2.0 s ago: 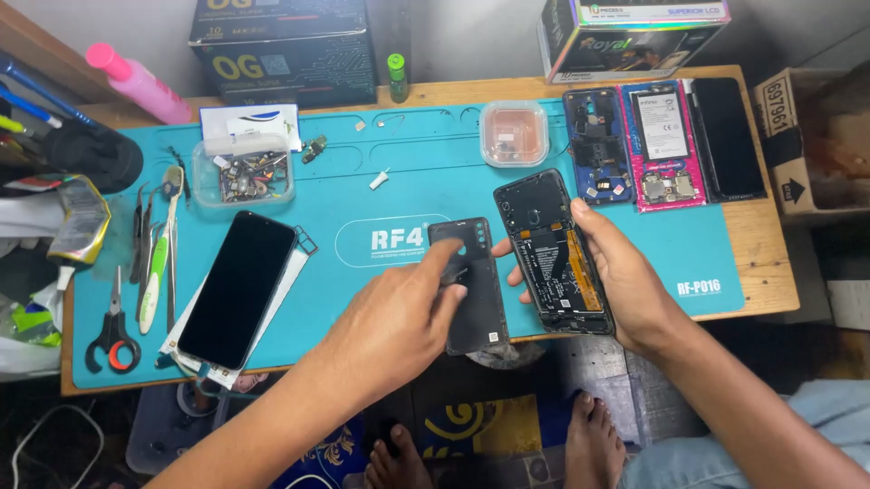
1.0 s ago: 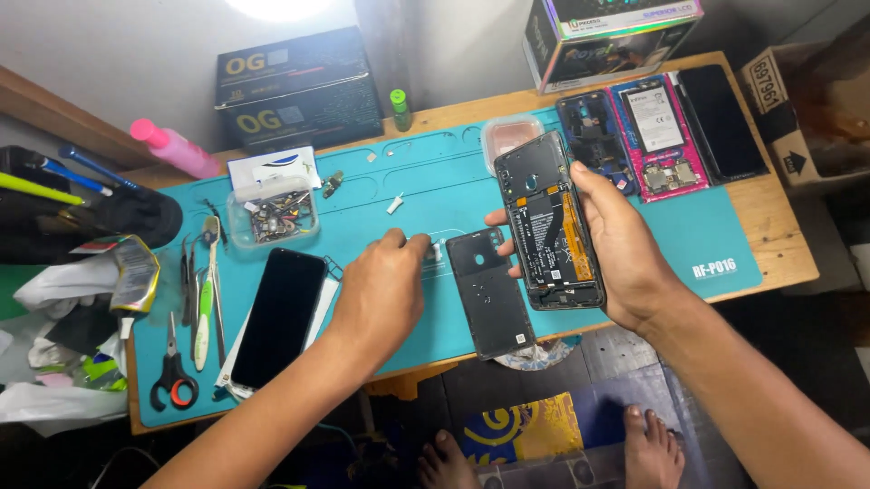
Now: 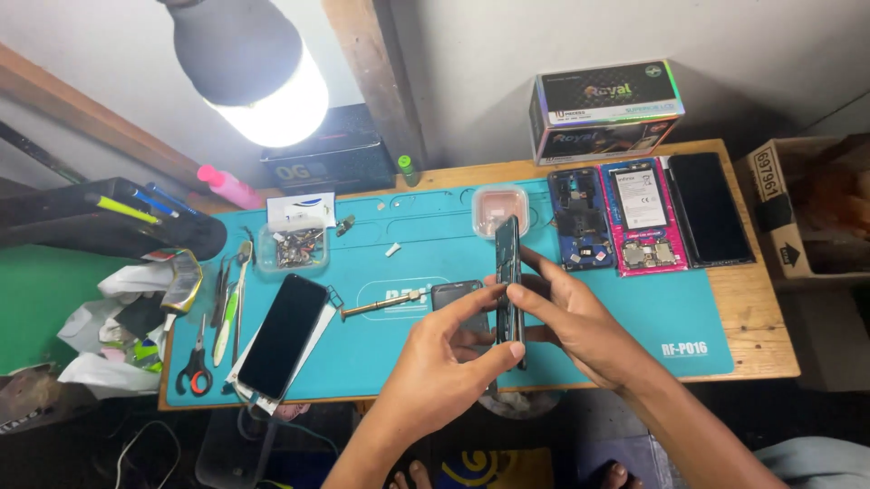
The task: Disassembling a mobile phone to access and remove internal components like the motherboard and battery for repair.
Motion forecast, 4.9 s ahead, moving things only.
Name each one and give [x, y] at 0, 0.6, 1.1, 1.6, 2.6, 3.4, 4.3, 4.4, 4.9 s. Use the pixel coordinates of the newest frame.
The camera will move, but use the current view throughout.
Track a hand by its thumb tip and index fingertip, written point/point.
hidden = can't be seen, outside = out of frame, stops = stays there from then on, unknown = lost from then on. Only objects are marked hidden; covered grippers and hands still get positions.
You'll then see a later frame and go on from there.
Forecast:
opened smartphone with exposed battery: [510, 288] [484, 305] [478, 294] [481, 294] [502, 288] [513, 319] [531, 311] [530, 313] [526, 324]
small gold screwdriver: [383, 304] [383, 304] [383, 304] [383, 304] [383, 304] [383, 304] [407, 277] [416, 275] [431, 272]
black plastic phone midframe: [504, 251] hidden hidden hidden hidden [486, 276] [507, 270] [506, 272] [500, 284]
left hand: [518, 345]/[506, 285] [460, 283]/[459, 241] [444, 274]/[448, 245] [444, 277]/[447, 256] [457, 292]/[464, 283] [441, 285]/[445, 263] [423, 297]/[428, 303] [445, 297]/[451, 296] [453, 296]/[463, 290]
right hand: [509, 286]/[506, 243] [467, 321]/[491, 257] [459, 327]/[487, 254] [466, 333]/[488, 252] [493, 331]/[491, 238] [534, 295]/[478, 309] [550, 281]/[492, 309] [547, 282]/[492, 304] [543, 296]/[492, 319]

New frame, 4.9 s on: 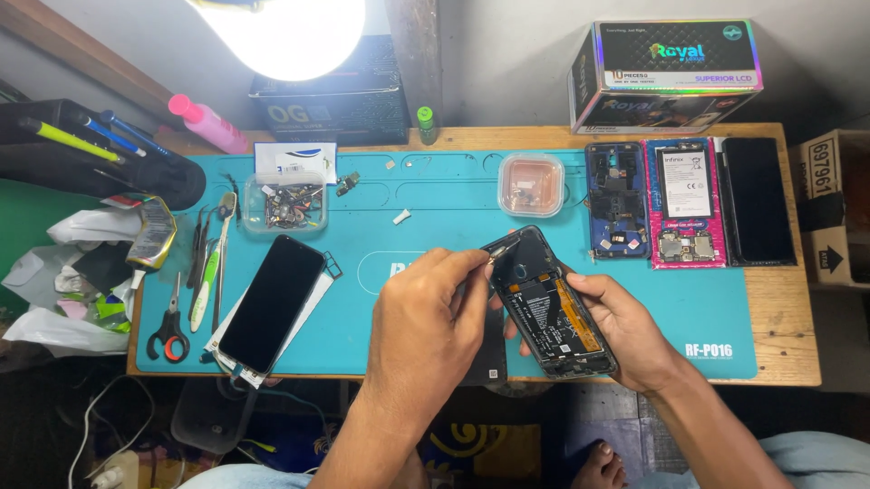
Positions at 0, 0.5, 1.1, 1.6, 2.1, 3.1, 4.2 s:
opened smartphone with exposed battery: [549, 303] [548, 305] [549, 306] [567, 299] [571, 301] [560, 306] [567, 316]
small gold screwdriver: [489, 257] [488, 257] [480, 275] [425, 274] [411, 267] [408, 312] [408, 312]
black plastic phone midframe: [523, 257] [522, 263] [523, 263] [543, 249] [547, 249] [533, 255] [536, 263]
left hand: [481, 272]/[492, 265] [460, 272]/[477, 266] [480, 283]/[472, 302] [410, 295]/[412, 286] [371, 306]/[392, 297] [510, 282]/[500, 236] [490, 256]/[511, 246]
right hand: [572, 275]/[509, 294] [558, 282]/[503, 250] [562, 286]/[508, 248] [597, 264]/[517, 281] [602, 264]/[518, 282] [589, 270]/[521, 289] [590, 269]/[517, 283]

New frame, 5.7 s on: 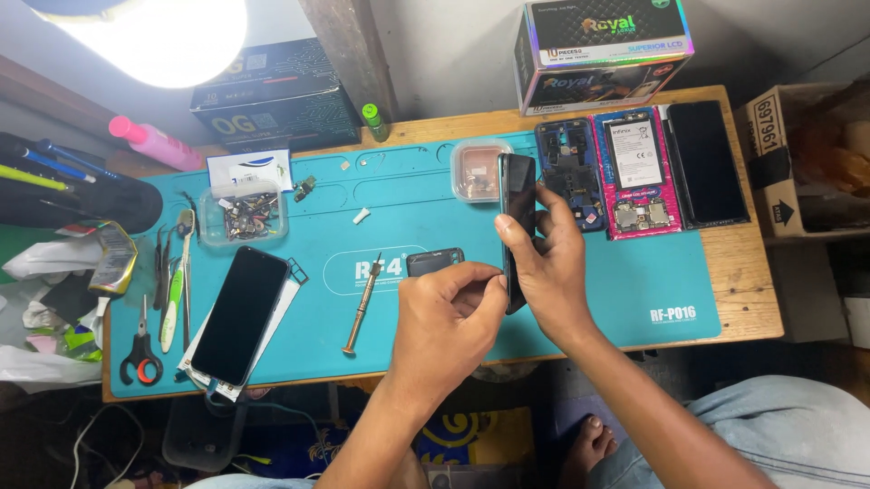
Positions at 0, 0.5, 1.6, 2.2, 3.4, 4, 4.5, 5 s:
opened smartphone with exposed battery: [518, 224] [520, 220] [540, 228] [551, 229] [569, 216] [627, 204] [592, 215] [527, 217]
black plastic phone midframe: hidden hidden hidden [545, 292] [432, 186] [427, 302] [450, 300] [440, 356]
left hand: [497, 283]/[507, 280] [501, 293]/[507, 287] [525, 312]/[501, 344] [552, 311]/[529, 274] [400, 243]/[418, 244] [391, 249]/[405, 239] [430, 251]/[429, 226] [440, 237]/[458, 242]
right hand: [501, 217]/[524, 187] [500, 225]/[533, 189] [544, 201]/[541, 212] [583, 192]/[521, 201] [605, 181]/[543, 176] [662, 175]/[593, 154] [631, 184]/[559, 167] [639, 182]/[516, 202]

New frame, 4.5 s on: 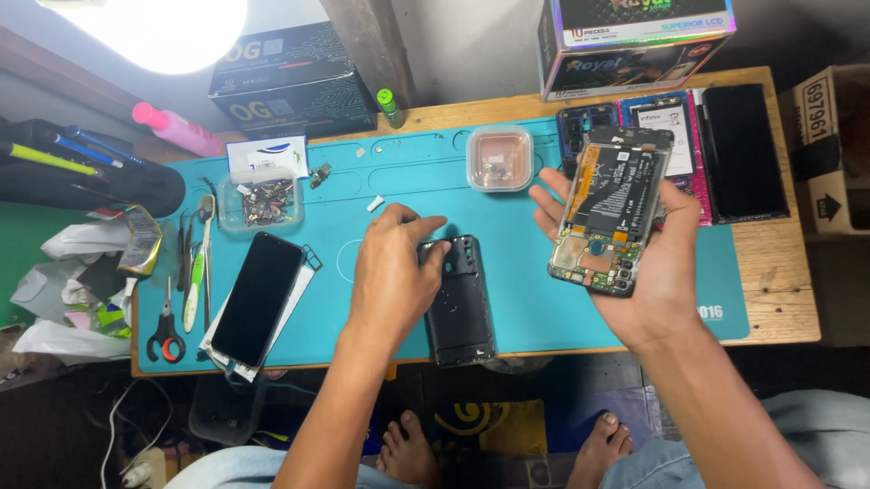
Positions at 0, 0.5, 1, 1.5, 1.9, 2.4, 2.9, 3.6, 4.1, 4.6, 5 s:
opened smartphone with exposed battery: [612, 211] [541, 212] [499, 268] [510, 263] [512, 264] [504, 264] [504, 264] [490, 270] [481, 276] stops
black plastic phone midframe: [457, 297] [436, 360] stops
left hand: [442, 244]/[442, 218] [451, 231]/[470, 236] [458, 235]/[453, 218] [481, 253]/[481, 220] [481, 256]/[480, 219] [471, 256]/[471, 220] [471, 255]/[468, 220] [491, 260]/[447, 190] [491, 261]/[445, 196] stops
right hand: [655, 179]/[579, 159] [663, 178]/[530, 196] [511, 277]/[513, 230] [527, 244]/[519, 212] [530, 241]/[521, 212] [521, 256]/[517, 208] [529, 255]/[519, 208] [531, 280]/[519, 217] [514, 289]/[500, 228] [518, 285]/[507, 228] [514, 275]/[504, 217]

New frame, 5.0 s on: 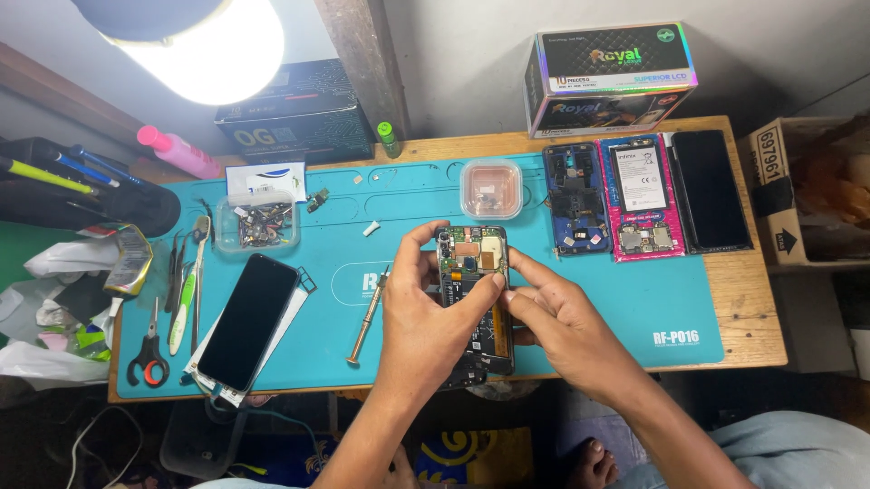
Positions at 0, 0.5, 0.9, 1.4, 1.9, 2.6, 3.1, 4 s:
opened smartphone with exposed battery: [476, 299] [477, 292] [502, 265] [521, 273] [500, 296] [503, 297] [506, 289] [497, 283]
left hand: [493, 282]/[446, 223] [501, 296]/[442, 218] [518, 317]/[461, 226] [506, 289]/[487, 244] [497, 275]/[495, 265] [475, 274]/[478, 278] [475, 268]/[474, 265] [468, 260]/[467, 267]
right hand: [508, 296]/[497, 241] [524, 304]/[503, 244] [534, 264]/[517, 217] [550, 255]/[533, 224] [513, 278]/[494, 247] [514, 281]/[500, 249] [517, 273]/[510, 245] [506, 279]/[503, 245]

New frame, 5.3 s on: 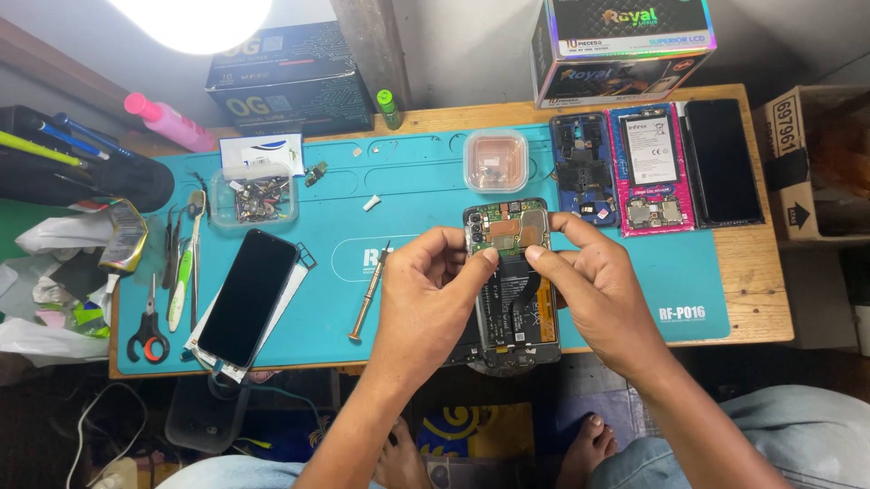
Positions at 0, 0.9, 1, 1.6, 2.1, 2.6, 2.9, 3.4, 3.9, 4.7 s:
opened smartphone with exposed battery: [513, 283] [506, 307] [508, 305] [527, 250] [527, 245] [539, 236] [558, 217] [530, 231] [531, 229] [541, 218]
left hand: [495, 249]/[497, 253] [480, 231]/[482, 237] [479, 229]/[482, 237] [490, 258]/[490, 235] [492, 256]/[492, 237] [500, 266]/[512, 259] [504, 273]/[515, 261] [447, 235]/[459, 218] [447, 237]/[461, 221] [484, 267]/[494, 245]
right hand: [526, 248]/[508, 220] [517, 260]/[490, 239] [525, 258]/[494, 234] [551, 246]/[552, 186] [545, 246]/[545, 184] [560, 232]/[554, 173] [576, 224]/[580, 164] [568, 241]/[574, 198] [569, 239]/[576, 204] [562, 239]/[560, 166]

